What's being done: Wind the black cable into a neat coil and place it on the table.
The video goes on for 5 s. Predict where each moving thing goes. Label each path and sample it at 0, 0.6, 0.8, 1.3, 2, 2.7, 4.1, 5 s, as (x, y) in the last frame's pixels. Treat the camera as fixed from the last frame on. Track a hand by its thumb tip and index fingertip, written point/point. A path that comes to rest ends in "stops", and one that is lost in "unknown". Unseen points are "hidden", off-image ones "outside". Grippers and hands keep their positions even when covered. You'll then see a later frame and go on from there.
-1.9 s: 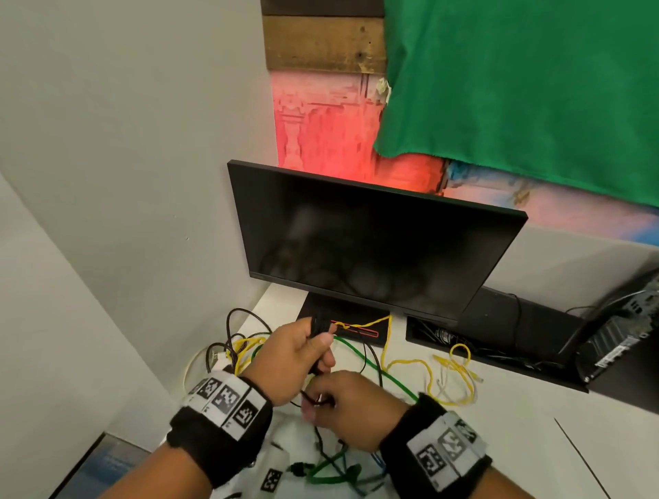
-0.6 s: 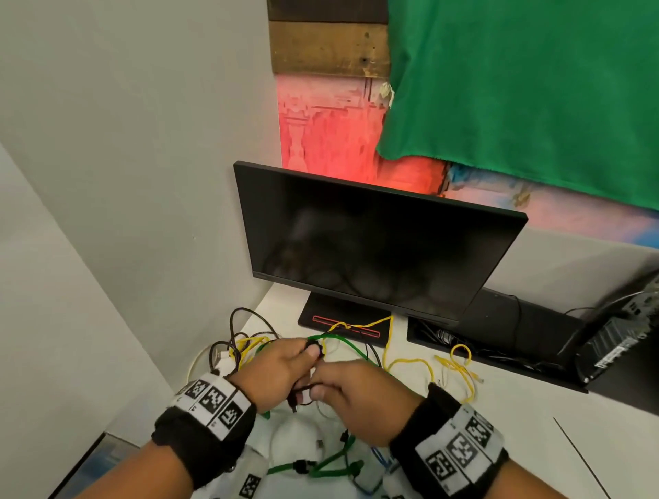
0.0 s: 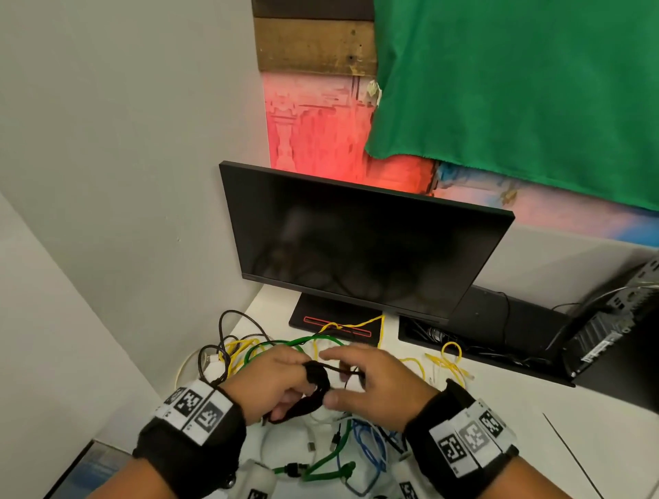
thin black USB cable: (311, 389) (329, 361) (321, 369) (337, 382) (320, 386) (322, 383) (331, 372) (341, 358)
left hand: (308, 388)/(310, 390) (321, 338)/(329, 348) (315, 341)/(306, 363) (332, 353)/(322, 373) (314, 353)/(305, 368) (321, 365)/(315, 362) (328, 347)/(339, 349) (331, 386)/(355, 352)
right hand: (323, 395)/(319, 366) (336, 341)/(331, 364) (341, 352)/(338, 374) (343, 351)/(335, 363) (316, 360)/(322, 370) (330, 340)/(342, 350) (342, 376)/(330, 335) (362, 315)/(345, 327)

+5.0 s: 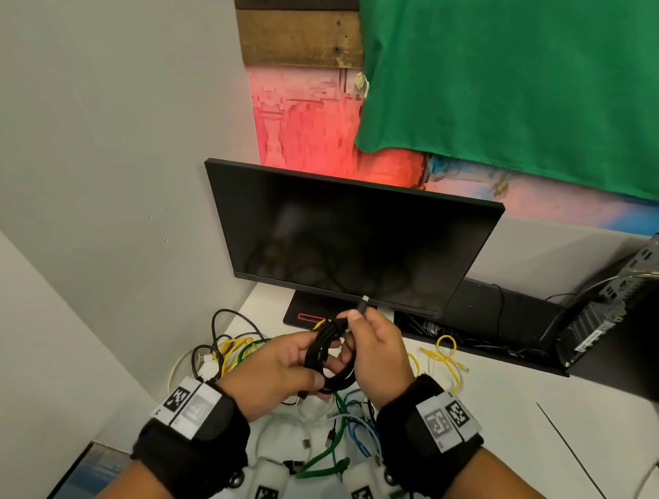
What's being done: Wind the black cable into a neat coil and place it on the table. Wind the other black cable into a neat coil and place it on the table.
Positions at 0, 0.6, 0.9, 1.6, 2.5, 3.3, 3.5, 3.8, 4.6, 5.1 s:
thin black USB cable: (332, 355) (347, 367) (349, 356) (366, 374) (480, 407) (512, 402) (513, 400) (537, 399) (528, 398) (528, 398)
thick black cable: hidden hidden hidden hidden (468, 474) (468, 474) (468, 474) (468, 474) (328, 432) (358, 358)
tangle of green, yellow and blue cables: (324, 414) (324, 414) (324, 414) (324, 414) (304, 385) (313, 377) (295, 378) (293, 380) (280, 397) (280, 397)
left hand: (322, 384)/(345, 349) (342, 334)/(340, 361) (340, 333)/(344, 341) (361, 321)/(361, 360) (426, 461)/(424, 403) (436, 415)/(420, 389) (408, 435)/(403, 389) (359, 438)/(353, 392) (293, 417)/(312, 402) (325, 345)/(324, 346)
right hand: (352, 311)/(335, 324) (353, 315)/(347, 343) (351, 309)/(345, 342) (353, 309)/(349, 343) (495, 399)/(478, 420) (513, 403)/(507, 417) (513, 405)/(508, 417) (535, 401)/(537, 418) (337, 443)/(337, 443) (394, 375)/(410, 390)

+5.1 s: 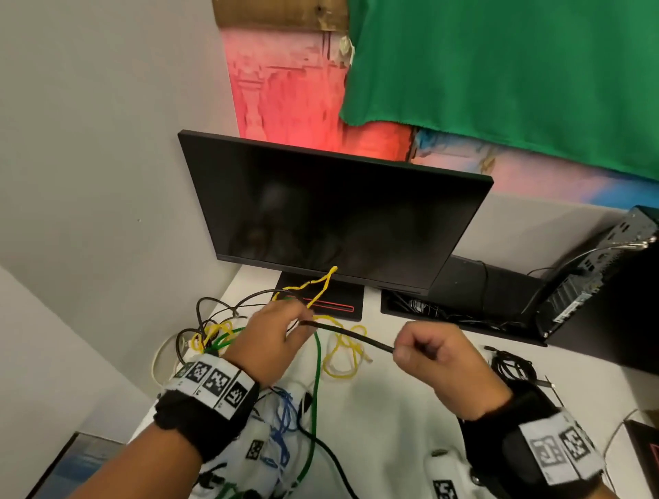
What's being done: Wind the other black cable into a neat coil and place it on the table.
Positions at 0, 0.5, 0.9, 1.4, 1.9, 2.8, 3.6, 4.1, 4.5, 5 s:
thick black cable: (350, 334) (352, 300) (341, 305) (358, 217) (316, 367) (309, 360) (324, 318) (307, 335) (300, 327) (282, 315)
left hand: (313, 325)/(312, 326) (323, 330)/(316, 340) (292, 309)/(281, 319) (263, 313)/(258, 326) (296, 332)/(292, 335) (295, 325)/(284, 307) (285, 329)/(276, 305) (296, 340)/(303, 341) (270, 314)/(285, 327) (286, 320)/(273, 326)
right hand: (385, 351)/(400, 365) (383, 295)/(385, 313) (389, 319)/(390, 284) (457, 196)/(436, 216) (374, 319)/(359, 248) (339, 290)/(332, 311) (347, 326)/(334, 343) (315, 344)/(308, 308) (327, 334)/(328, 337) (310, 326)/(317, 310)

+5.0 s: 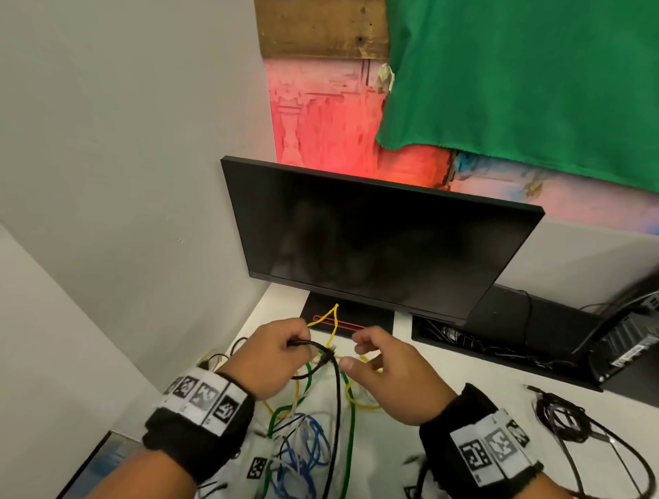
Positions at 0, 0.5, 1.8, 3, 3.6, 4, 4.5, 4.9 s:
thick black cable: (319, 360) (332, 340) (302, 354) (281, 325) (330, 360) (351, 342) (361, 339) (349, 357)
left hand: (316, 349)/(304, 354) (334, 340)/(323, 345) (274, 323)/(250, 328) (271, 299)/(277, 314) (335, 318)/(327, 349) (335, 326)/(325, 345) (340, 343)/(334, 332) (343, 353)/(356, 334)
right hand: (341, 358)/(348, 340) (356, 326)/(351, 342) (369, 343)/(362, 337) (369, 366)/(367, 379) (330, 343)/(347, 347) (358, 320)/(363, 339) (372, 316)/(375, 343) (359, 330)/(364, 358)

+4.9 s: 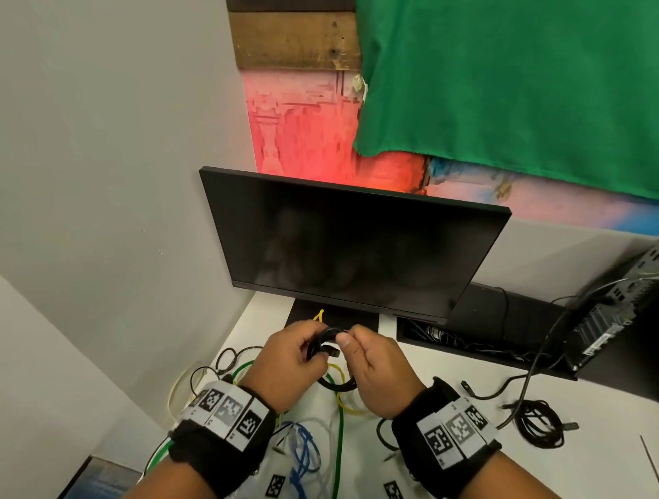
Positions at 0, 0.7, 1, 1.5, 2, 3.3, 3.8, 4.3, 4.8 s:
thick black cable: (333, 360) (325, 368) (270, 325) (290, 389) (315, 369) (293, 386) (312, 390) (281, 334) (299, 304)
left hand: (327, 357)/(338, 337) (319, 321)/(319, 357) (248, 286)/(270, 314) (313, 320)/(317, 348) (310, 322)/(322, 360) (317, 340)/(315, 361) (310, 326)/(314, 383) (256, 291)/(274, 327) (279, 283)/(299, 307)
right hand: (341, 333)/(347, 361) (339, 334)/(345, 357) (371, 370)/(380, 370) (291, 446)/(307, 435) (319, 336)/(321, 350) (289, 439)/(302, 429) (314, 358)/(313, 373) (366, 359)/(369, 361) (368, 351)/(369, 361)

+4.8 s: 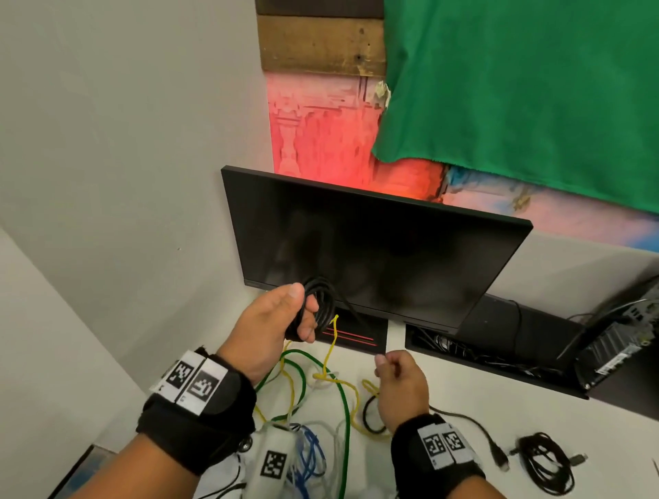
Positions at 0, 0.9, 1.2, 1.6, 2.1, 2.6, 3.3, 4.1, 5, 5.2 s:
thick black cable: (314, 307) (282, 330) (279, 313) (305, 346) (332, 380) (297, 341) (336, 382) (274, 340) (335, 338) (343, 342)
left hand: (298, 286)/(317, 311) (259, 281)/(278, 324) (254, 278)/(281, 306) (305, 316)/(311, 340) (327, 329)/(335, 373) (284, 296)/(292, 332) (324, 324)/(332, 367) (262, 303)/(268, 331) (311, 306)/(322, 334) (320, 313)/(338, 334)
right hand: (379, 357)/(380, 368) (406, 338)/(412, 337) (371, 365)/(377, 379) (308, 395)/(312, 409) (346, 333)/(336, 345) (347, 385)/(356, 401) (357, 344)/(339, 359) (344, 436)/(316, 388) (369, 330)/(357, 340) (378, 327)/(364, 343)

